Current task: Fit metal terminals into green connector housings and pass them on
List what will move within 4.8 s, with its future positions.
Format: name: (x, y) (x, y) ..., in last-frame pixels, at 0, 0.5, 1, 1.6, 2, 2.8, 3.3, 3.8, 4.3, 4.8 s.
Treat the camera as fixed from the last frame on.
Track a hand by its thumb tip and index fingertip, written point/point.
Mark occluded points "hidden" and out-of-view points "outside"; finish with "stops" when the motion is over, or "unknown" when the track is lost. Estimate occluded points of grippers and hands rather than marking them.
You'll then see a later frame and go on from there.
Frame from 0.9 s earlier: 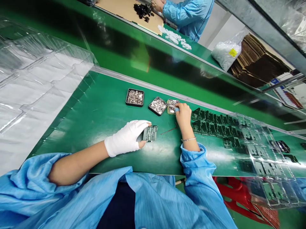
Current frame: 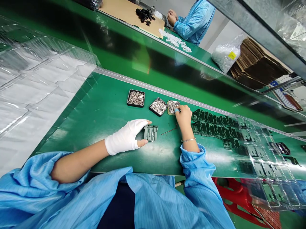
left hand: (148, 140)/(150, 123) (147, 135)/(149, 121) (143, 126)/(142, 131) (146, 127)/(151, 126) (149, 126)/(149, 127) (140, 114)/(139, 112) (156, 143)/(157, 129) (155, 145)/(157, 128) (156, 141)/(152, 127) (157, 148)/(153, 129)
right hand: (178, 110)/(176, 110) (182, 108)/(180, 108) (147, 128)/(144, 127) (155, 129)/(152, 128) (153, 128)/(151, 129) (153, 138)/(153, 124) (193, 123)/(176, 117) (153, 146)/(158, 123) (153, 144)/(155, 131) (160, 136)/(161, 132)

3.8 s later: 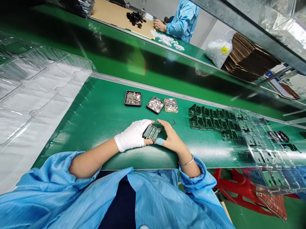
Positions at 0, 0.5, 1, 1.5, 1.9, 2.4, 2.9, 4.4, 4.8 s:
green connector housing: (152, 132) (150, 130) (152, 134) (150, 133) (151, 133) (148, 144) (140, 167) (140, 157) (142, 155)
left hand: (154, 141)/(155, 125) (154, 137)/(150, 124) (156, 144)/(152, 127) (156, 142)/(150, 126) (156, 143)/(151, 128) (153, 147)/(152, 140) (144, 172)/(146, 163) (152, 149)/(152, 154) (153, 149)/(151, 152)
right hand: (153, 142)/(156, 120) (152, 140)/(153, 127) (158, 132)/(159, 128) (156, 134)/(153, 133) (162, 128)/(160, 129) (156, 142)/(153, 143) (149, 173)/(146, 175) (152, 166)/(147, 168) (152, 161)/(148, 162)

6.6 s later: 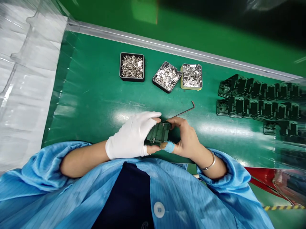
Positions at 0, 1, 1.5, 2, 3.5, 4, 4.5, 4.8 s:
green connector housing: (158, 134) hidden hidden hidden (155, 129) (155, 131) (155, 135) (154, 140)
cream-handled utility knife: hidden hidden hidden hidden hidden (197, 129) (195, 136) (199, 136)

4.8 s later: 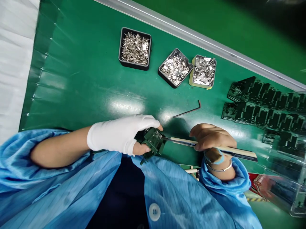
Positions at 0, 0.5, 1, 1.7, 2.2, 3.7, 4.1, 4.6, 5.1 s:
green connector housing: (154, 141) (154, 143) (153, 140) (153, 144) (155, 135) (151, 146) (150, 152) (153, 144) (152, 144)
cream-handled utility knife: (211, 148) (209, 143) (213, 147) (203, 144) (205, 139) (198, 145) (193, 141) (212, 170) (207, 173)
left hand: (152, 150)/(161, 133) (152, 153)/(161, 135) (153, 151)/(160, 132) (152, 154)/(161, 134) (157, 146)/(159, 124) (152, 160)/(158, 136) (150, 165)/(157, 143) (156, 159)/(159, 133) (155, 158)/(160, 134)
right hand: (210, 158)/(197, 154) (210, 151)/(197, 149) (220, 155)/(202, 152) (199, 151)/(191, 149) (206, 154)/(189, 138) (181, 151)/(180, 147) (180, 149)/(176, 146) (196, 176)/(187, 167) (195, 182)/(182, 169)

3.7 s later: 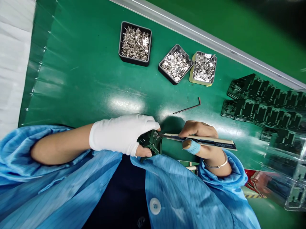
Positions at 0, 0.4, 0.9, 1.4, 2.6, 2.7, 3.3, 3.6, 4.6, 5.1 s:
green connector housing: (151, 142) (150, 148) (153, 139) (152, 140) (152, 139) (152, 140) (151, 146) (152, 144) (151, 145) (151, 150)
cream-handled utility knife: (197, 140) (192, 136) (211, 163) (206, 166) (204, 164) (205, 162) (200, 146) (204, 140) (203, 163) (213, 163)
left hand: (152, 155)/(158, 133) (150, 160)/(157, 139) (156, 153)/(159, 129) (155, 153)/(159, 130) (155, 153)/(159, 129) (154, 154)/(160, 129) (151, 155)/(159, 137) (152, 156)/(159, 135) (151, 155)/(160, 135) (149, 160)/(158, 142)
right hand: (181, 145)/(180, 142) (179, 144)/(176, 142) (195, 169)/(186, 160) (195, 174)/(181, 163) (191, 171)/(181, 159) (189, 167)/(181, 158) (182, 147)/(181, 151) (189, 138)/(186, 142) (190, 170)/(181, 164) (205, 174)/(189, 167)

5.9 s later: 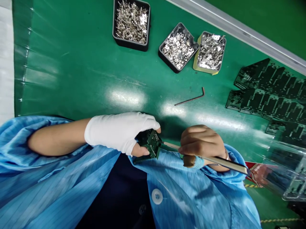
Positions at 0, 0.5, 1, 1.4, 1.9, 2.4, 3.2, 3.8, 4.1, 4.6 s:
cream-handled utility knife: (204, 156) (205, 162) (209, 158) (205, 156) (195, 161) (207, 153) (212, 156) (206, 163) (202, 163) (202, 162)
left hand: (148, 151)/(158, 134) (148, 150)/(158, 134) (148, 151)/(158, 135) (148, 150)/(158, 134) (148, 152)/(156, 137) (148, 151)/(158, 134) (151, 150)/(161, 130) (151, 148)/(160, 128) (150, 145)/(159, 129) (150, 147)/(158, 131)
right hand: (190, 167)/(181, 159) (190, 170)/(177, 161) (196, 167)/(184, 162) (193, 164)/(182, 159) (181, 164)/(175, 161) (196, 163)/(182, 157) (201, 165)/(187, 156) (191, 167)/(182, 160) (189, 165)/(180, 160) (194, 168)/(181, 162)

